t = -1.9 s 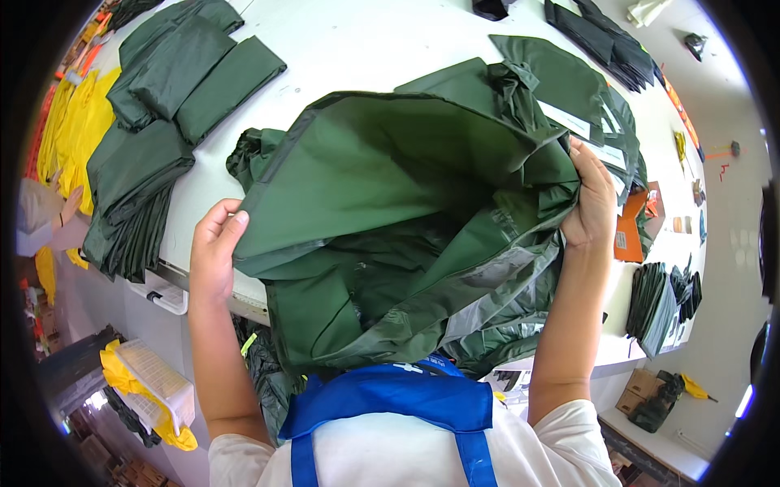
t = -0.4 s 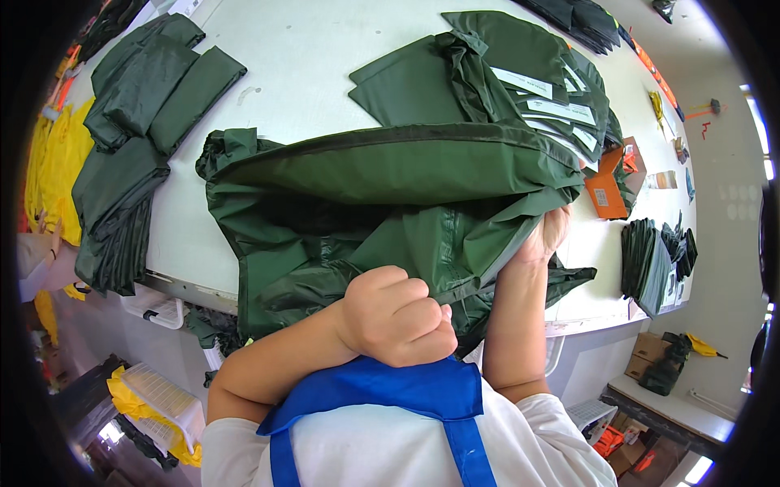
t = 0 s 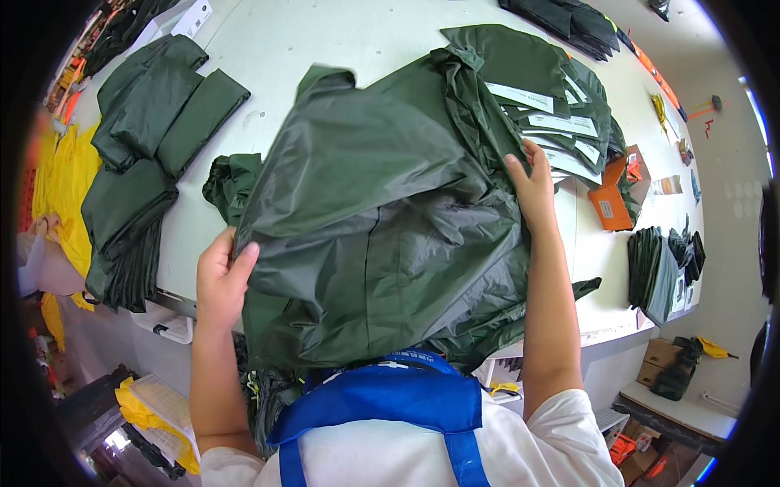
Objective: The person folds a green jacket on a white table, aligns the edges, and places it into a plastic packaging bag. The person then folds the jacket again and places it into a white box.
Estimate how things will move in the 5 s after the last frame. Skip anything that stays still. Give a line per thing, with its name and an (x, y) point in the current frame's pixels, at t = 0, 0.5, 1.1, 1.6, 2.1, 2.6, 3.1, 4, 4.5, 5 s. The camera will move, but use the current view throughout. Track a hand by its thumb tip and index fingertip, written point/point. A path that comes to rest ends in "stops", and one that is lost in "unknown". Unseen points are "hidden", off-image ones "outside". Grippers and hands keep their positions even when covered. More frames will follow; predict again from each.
green rain jacket: (384, 225) (360, 235) (380, 232) (406, 241) (440, 272) (455, 240) (424, 239) (457, 245) (487, 250) (513, 252)
left hand: (254, 246)/(259, 240) (275, 296)/(281, 284) (277, 263)/(279, 263) (265, 268)/(294, 251) (269, 194)/(274, 154) unknown
right hand: (508, 157)/(527, 142) (438, 302)/(431, 298) (368, 324)/(364, 312) (343, 278)/(360, 263) (427, 293)/(426, 294) (547, 311)/(544, 320) (530, 310)/(524, 308) (522, 340)/(523, 307) (531, 331)/(532, 307) (581, 281)/(585, 271)

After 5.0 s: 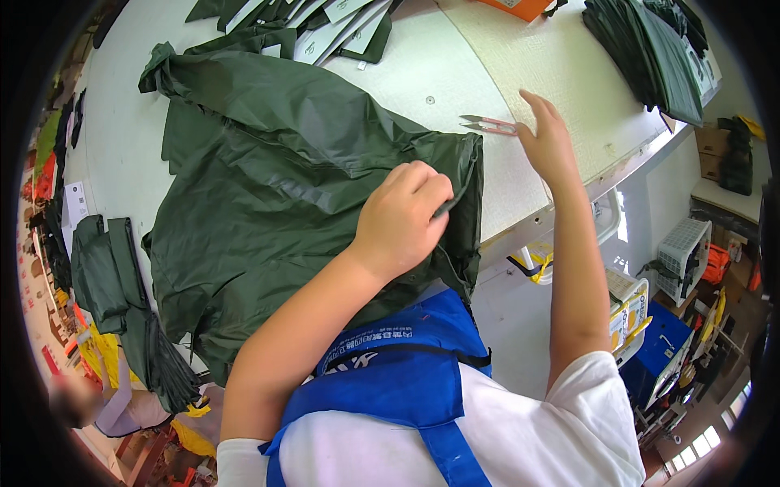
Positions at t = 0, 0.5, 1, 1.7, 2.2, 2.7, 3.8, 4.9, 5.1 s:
green rain jacket: (305, 195) (318, 176) (339, 158) (340, 170) (334, 198) (333, 203) stops
small thread snips: (491, 125) (478, 120) (491, 137) (470, 212) (465, 250) (453, 248) (433, 264) (441, 270) (442, 268)
left hand: (446, 203)/(442, 195) (453, 141)/(446, 136) (453, 113)/(448, 116) (378, 222)/(382, 204) (448, 303)/(453, 293) (456, 302)/(465, 290) (416, 318)/(425, 313) (377, 317)/(378, 304) (379, 314)/(378, 304)
right hand: (527, 117)/(523, 98) (488, 132)/(487, 116) (490, 144)/(487, 137) (478, 217)/(462, 218) (463, 264)/(463, 245) (472, 260)/(465, 237) (429, 262)/(433, 254) (434, 284)/(438, 261) (435, 281)/(439, 258)

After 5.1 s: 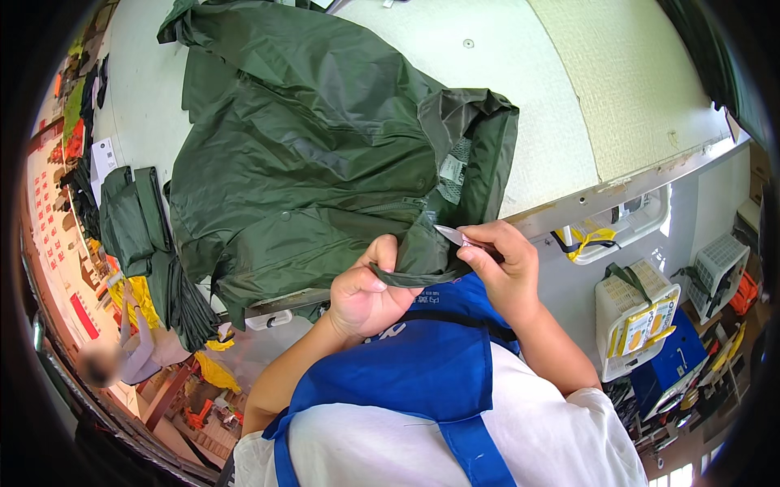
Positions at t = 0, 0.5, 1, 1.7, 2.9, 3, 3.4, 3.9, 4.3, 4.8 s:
green rain jacket: (335, 158) (333, 162) (314, 171) (314, 164) (293, 170) (297, 173) (303, 177) (296, 181) (277, 215) (283, 220)
small thread snips: (463, 240) (455, 232) (477, 224) (621, 126) (585, 86) stops
left hand: (381, 284)/(383, 273) (405, 296)/(402, 291) (415, 296)/(413, 288) (396, 212)/(394, 164) (336, 214)/(335, 207) (344, 213)/(342, 207) (357, 215)/(346, 213) (274, 260)/(262, 253) (251, 294)/(249, 287) (254, 290)/(252, 287)
right hand: (453, 254)/(463, 227) (461, 253)/(469, 223) (471, 244)/(479, 216) (606, 135)/(597, 138) (465, 146)/(480, 117) (469, 143)/(483, 115) (469, 149)/(483, 125) (540, 79)/(568, 58) (293, 240)/(287, 228) (316, 222)/(315, 213)

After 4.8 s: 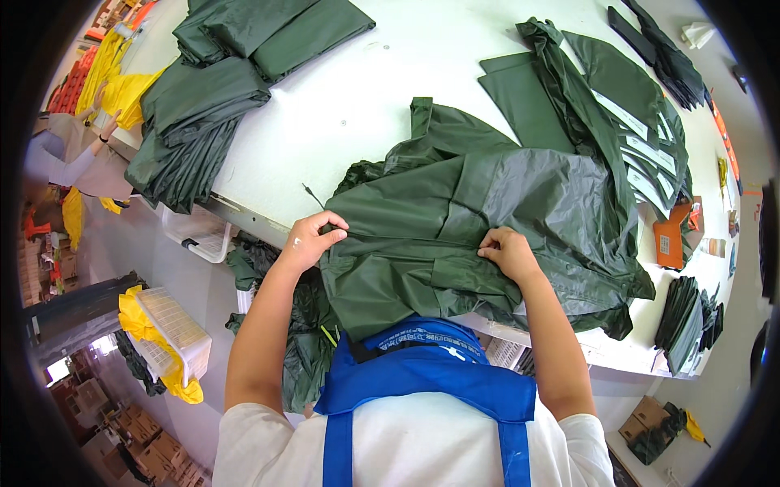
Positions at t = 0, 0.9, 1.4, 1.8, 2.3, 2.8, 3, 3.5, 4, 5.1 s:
green rain jacket: (481, 231) (498, 216) (552, 180) (604, 240) (547, 90) hidden (618, 63) (524, 175) (520, 191) (506, 184)
left hand: (343, 234)/(343, 229) (395, 154)/(381, 153) (184, 65)/(197, 51) (90, 113)/(99, 92) unknown
right hand: (482, 253)/(487, 247) (607, 152)/(626, 154) (713, 276)/(702, 250) (726, 311)/(725, 295) unknown

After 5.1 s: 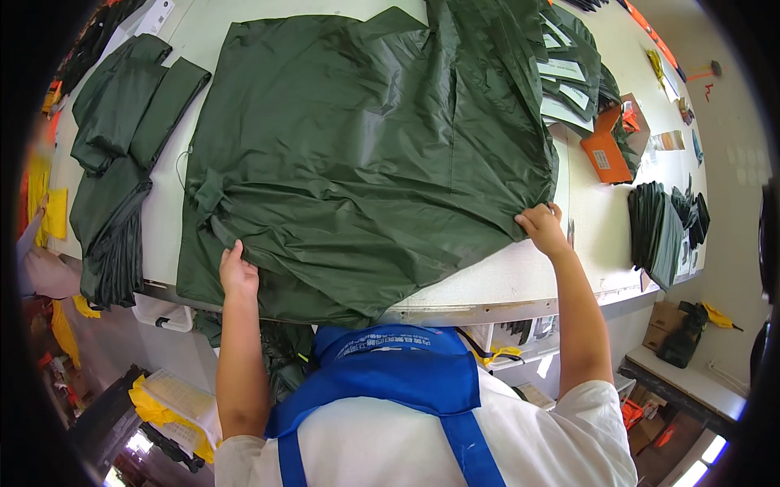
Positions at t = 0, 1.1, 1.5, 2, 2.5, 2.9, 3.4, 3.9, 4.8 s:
green rain jacket: (372, 170) (271, 191) (287, 179) (357, 162) (389, 156) (398, 156) (408, 160) (429, 173) (436, 179)
left hand: (239, 239)/(239, 236) (286, 264)/(258, 204) (289, 254)/(272, 218) (397, 252)/(393, 226) (432, 245)/(432, 237) (462, 258)/(477, 202) (453, 248)/(460, 231) (462, 276)/(479, 267) (474, 276)/(472, 270)
right hand: (519, 219)/(522, 221) (408, 203)/(363, 188) (410, 221)/(393, 198) (448, 216)/(433, 222) (487, 226)/(473, 234) (499, 241)/(484, 220) (500, 228)/(489, 227) (484, 283)/(492, 266) (525, 222)/(531, 201)

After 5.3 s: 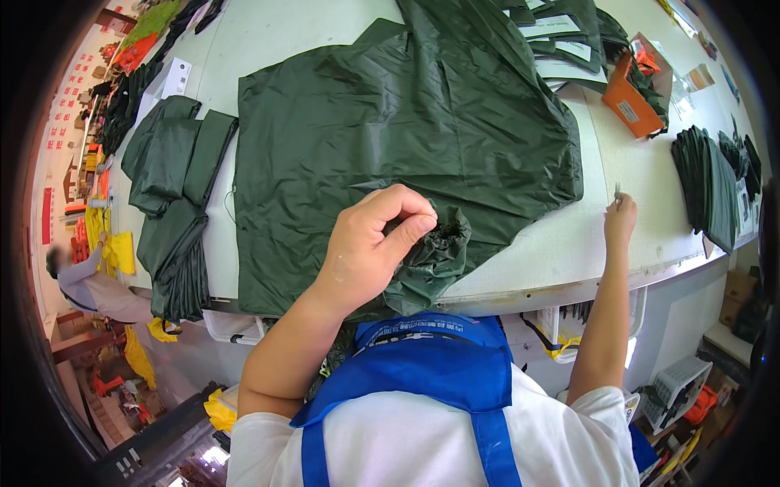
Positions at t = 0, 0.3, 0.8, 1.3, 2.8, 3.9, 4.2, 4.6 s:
green rain jacket: (396, 158) (389, 160) (369, 167) (368, 170) (347, 176) (333, 176) (300, 182) (324, 191)
small thread snips: (618, 196) (488, 242) (446, 254) (467, 236) (440, 254) (598, 222) stops
left hand: (430, 221)/(426, 219) (428, 221)/(422, 219) (420, 233)/(413, 231) (403, 221)/(398, 221) (370, 244)/(386, 221) (327, 299)/(327, 242) (366, 336)/(378, 328) (256, 288)/(236, 260)
right hand: (612, 202)/(615, 192) (493, 253)/(489, 216) (447, 271)/(458, 246) (457, 261)/(475, 214) (442, 263)/(450, 239) (450, 228)/(423, 216) (382, 246)/(382, 234) (385, 308)/(373, 263)

